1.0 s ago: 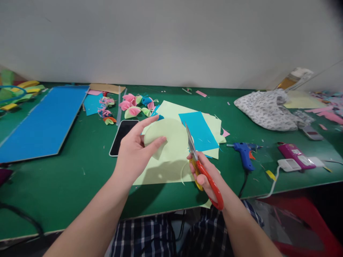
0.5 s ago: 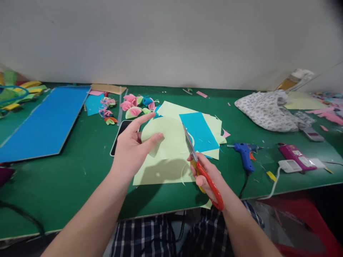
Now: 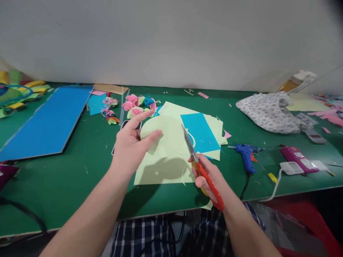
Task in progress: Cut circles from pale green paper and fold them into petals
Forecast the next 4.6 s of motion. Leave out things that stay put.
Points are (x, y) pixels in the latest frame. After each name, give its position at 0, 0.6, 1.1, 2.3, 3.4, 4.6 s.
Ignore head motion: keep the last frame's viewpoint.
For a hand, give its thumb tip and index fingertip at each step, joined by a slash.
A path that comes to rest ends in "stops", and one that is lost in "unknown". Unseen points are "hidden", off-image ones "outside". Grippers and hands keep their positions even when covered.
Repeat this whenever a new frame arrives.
pale green paper circle: (163, 137) (165, 138) (168, 146) stops
left hand: (163, 130)/(153, 111) (165, 135)/(154, 116) (169, 142)/(162, 123) (168, 145)/(165, 126) (166, 139)/(157, 119) (169, 139)/(161, 120)
right hand: (198, 183)/(188, 163) (206, 186)/(186, 158) (206, 190)/(186, 159) (204, 184)/(185, 160) (206, 186)/(187, 159) (207, 186)/(185, 160)

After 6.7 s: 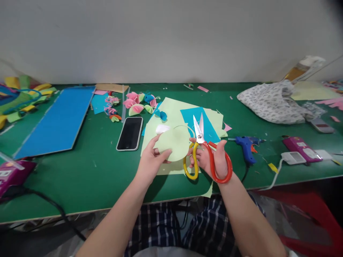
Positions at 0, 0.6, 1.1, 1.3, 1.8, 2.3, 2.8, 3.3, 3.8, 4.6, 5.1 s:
scissors with red and yellow handles: (204, 144) (217, 158) (229, 155) (209, 155) (205, 160) stops
pale green paper circle: (174, 143) (173, 151) (168, 154) (160, 142) (185, 134) (184, 134) (183, 134) (185, 135) (189, 141) (184, 140) (182, 140)
second pale green paper circle: hidden hidden hidden hidden (220, 128) (189, 130) (185, 133) (186, 135) (189, 143) (184, 142) (183, 142)
left hand: (174, 150)/(163, 134) (175, 158)/(167, 142) (168, 157)/(161, 143) (158, 146)/(147, 133) (184, 136)/(175, 122) (184, 133)/(179, 129) (186, 135)/(180, 128) (189, 141)/(184, 130) (192, 145)/(187, 130) (187, 138)/(177, 123) (184, 138)/(173, 120)
right hand: (225, 138)/(190, 140) (241, 145)/(191, 147) (210, 157)/(207, 145) (202, 160)/(200, 147) (219, 130)/(223, 125) (190, 130)/(185, 129) (189, 135)/(184, 133) (191, 130)/(193, 130) (189, 136)/(191, 129) (188, 137)/(190, 130) (184, 141)/(187, 130)

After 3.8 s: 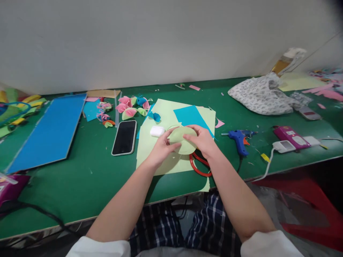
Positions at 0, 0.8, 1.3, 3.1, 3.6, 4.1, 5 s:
scissors with red and yellow handles: (196, 158) (196, 158) (196, 158) (214, 155) (196, 172) (197, 173) (200, 175)
pale green paper circle: (182, 140) (178, 139) (176, 139) (154, 150) (163, 156) stops
second pale green paper circle: (183, 141) (178, 141) (176, 141) (155, 152) (164, 158) stops
left hand: (185, 143)/(180, 129) (180, 137)/(170, 123) (177, 137)/(166, 121) (159, 145)/(126, 121) (167, 152)/(139, 118) (169, 155)/(140, 121) (168, 152)/(146, 117)
right hand: (182, 135)/(184, 128) (181, 136)/(183, 129) (177, 140)/(180, 129) (213, 176)/(207, 140) (196, 210)/(186, 155) (205, 202)/(186, 159) (195, 184)/(188, 165)

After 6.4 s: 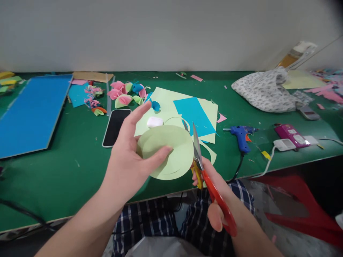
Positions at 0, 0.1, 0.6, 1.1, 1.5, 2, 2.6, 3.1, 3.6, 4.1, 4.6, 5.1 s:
scissors with red and yellow handles: (203, 173) (203, 173) (204, 172) (204, 173) (205, 173) (207, 175) (210, 177) (213, 177) (210, 176) (211, 176) (214, 149) (211, 145)
pale green paper circle: (166, 151) (167, 151) (167, 151) (167, 151) (166, 151) (165, 151) (164, 151) (163, 152) (166, 157) (167, 158) (172, 147) (175, 147)
second pale green paper circle: (167, 153) (168, 154) (168, 153) (168, 153) (167, 153) (166, 154) (164, 154) (163, 155) (167, 160) (167, 161) (173, 149) (176, 149)
left hand: (172, 148)/(151, 103) (172, 149)/(151, 103) (172, 148)/(153, 103) (173, 147)/(154, 103) (173, 149)/(156, 103) (170, 147)/(157, 102) (171, 147)/(162, 101) (170, 148)/(165, 102) (172, 153)/(173, 107) (170, 159)/(172, 109) (177, 147)/(162, 112) (180, 144)/(154, 124)
right hand: (201, 228)/(188, 157) (210, 227)/(188, 158) (194, 183)/(188, 161) (200, 191)/(189, 163) (197, 183)/(190, 166) (195, 186)/(191, 166) (200, 187)/(195, 170) (202, 190)/(198, 171) (197, 191)/(195, 171) (197, 199)/(194, 168) (193, 160)/(200, 143) (187, 151)/(199, 139)

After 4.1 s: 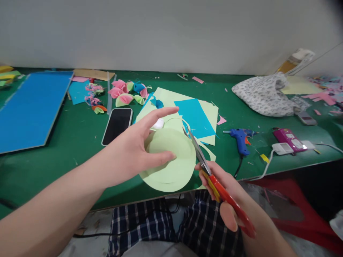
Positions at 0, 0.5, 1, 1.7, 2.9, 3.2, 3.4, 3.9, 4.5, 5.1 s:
scissors with red and yellow handles: (211, 178) (215, 151) (212, 147) (210, 137) (203, 169) (203, 169) (204, 170) (206, 171) (207, 173) (211, 175)
pale green paper circle: (168, 158) (174, 147) (177, 148) (182, 155) (169, 150) (168, 150) (168, 150) (167, 149) (165, 150) (164, 151)
second pale green paper circle: (169, 161) (174, 149) (178, 150) (182, 158) (169, 153) (169, 152) (169, 152) (167, 152) (165, 152) (165, 154)
left hand: (172, 160)/(175, 110) (179, 147)/(165, 112) (181, 145)/(155, 124) (186, 152)/(169, 129) (173, 147)/(151, 118) (173, 145)/(152, 117) (173, 146)/(152, 115) (171, 145)/(155, 112) (169, 145)/(156, 111) (170, 147)/(163, 111)
right hand: (197, 201)/(194, 169) (194, 161)/(201, 145) (188, 152)/(200, 140) (193, 148)/(200, 134) (181, 184)/(188, 165) (186, 177)/(187, 165) (187, 181)/(189, 166) (196, 207)/(193, 168) (201, 202)/(197, 172) (204, 204)/(202, 175)

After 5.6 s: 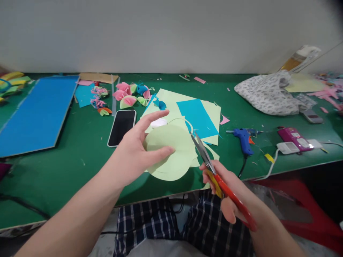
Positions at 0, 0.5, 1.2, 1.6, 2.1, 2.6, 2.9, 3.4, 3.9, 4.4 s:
scissors with red and yellow handles: (213, 174) (211, 173) (213, 173) (214, 173) (214, 149) (210, 159) (203, 168) stops
pale green paper circle: (169, 151) (175, 158) (176, 159) (175, 159) (178, 146) (175, 152) (170, 153) stops
second pale green paper circle: (169, 154) (175, 161) (177, 161) (176, 161) (180, 149) (175, 154) (171, 155) stops
left hand: (175, 147)/(169, 113) (178, 157)/(178, 119) (181, 155)/(180, 119) (181, 155)/(181, 119) (184, 145)/(166, 124) (180, 147)/(161, 120) (176, 149)/(161, 115) (176, 146)/(160, 113) (177, 145)/(163, 113) (176, 147)/(163, 112)

